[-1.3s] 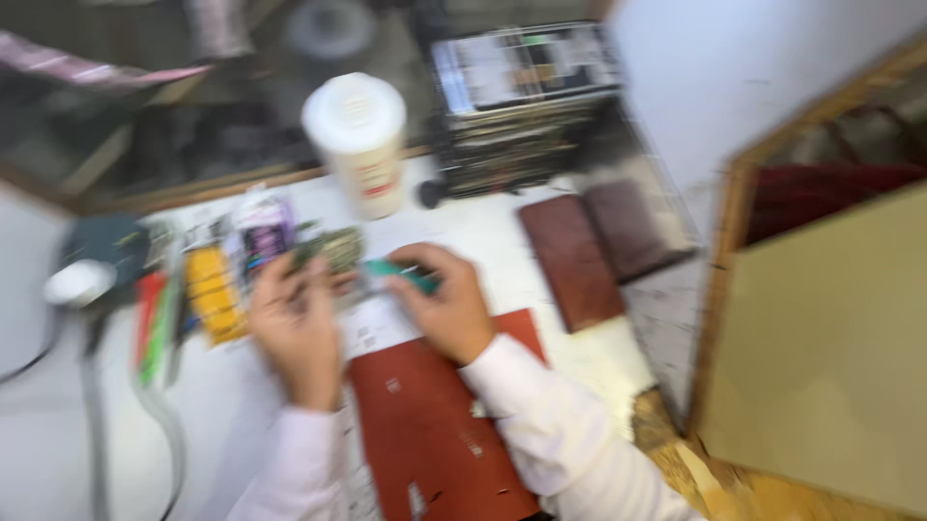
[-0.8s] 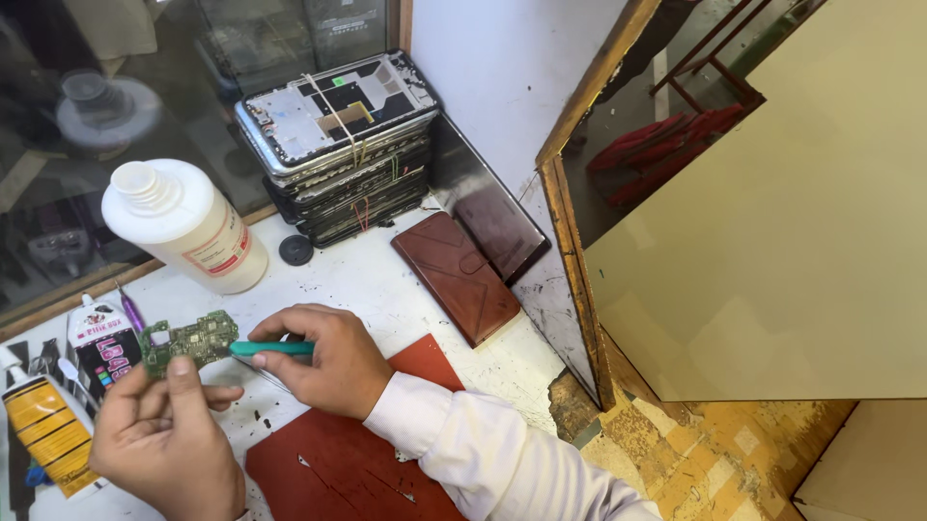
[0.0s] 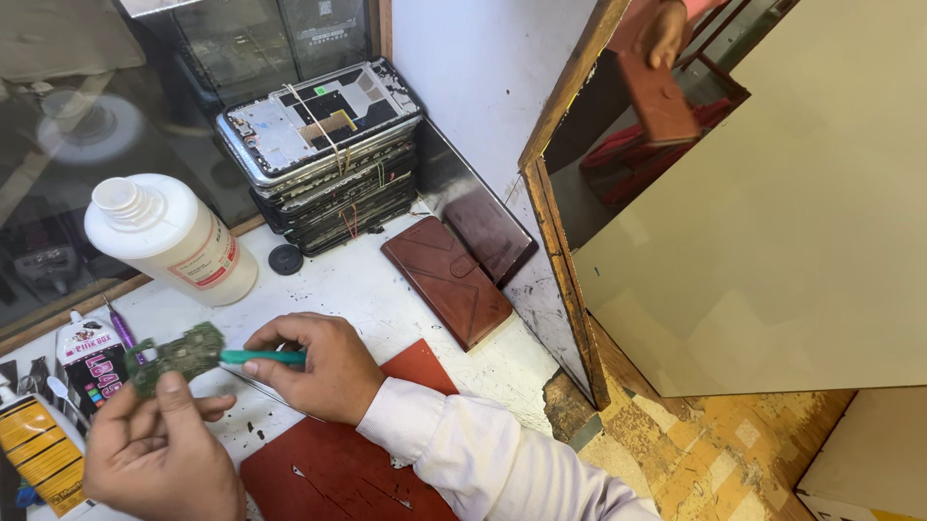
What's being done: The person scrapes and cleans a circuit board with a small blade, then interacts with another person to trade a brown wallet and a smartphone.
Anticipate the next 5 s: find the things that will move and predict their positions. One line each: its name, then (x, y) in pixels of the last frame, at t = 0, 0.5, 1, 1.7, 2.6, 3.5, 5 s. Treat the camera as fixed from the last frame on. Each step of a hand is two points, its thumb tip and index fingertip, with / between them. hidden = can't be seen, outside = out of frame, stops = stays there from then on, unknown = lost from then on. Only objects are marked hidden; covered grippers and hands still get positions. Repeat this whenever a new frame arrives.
green circuit board: (175, 357) (150, 365) (166, 361) (162, 363) (191, 350) (160, 350) (261, 318)
teal-handled craft knife: (259, 357) (270, 347) (264, 354) (264, 354) (267, 351) (277, 337) (297, 298)
left hand: (165, 383)/(149, 386) (158, 390)/(137, 393) (168, 385)/(149, 388) (165, 384)/(141, 385) (182, 381)/(157, 381) (144, 370)/(115, 370) (655, 407)/(555, 243)
right hand: (248, 367)/(252, 350) (254, 361)/(259, 344) (253, 365)/(258, 347) (255, 365)/(260, 349) (259, 358)/(268, 345) (268, 345)/(281, 334) (291, 319)/(296, 306)

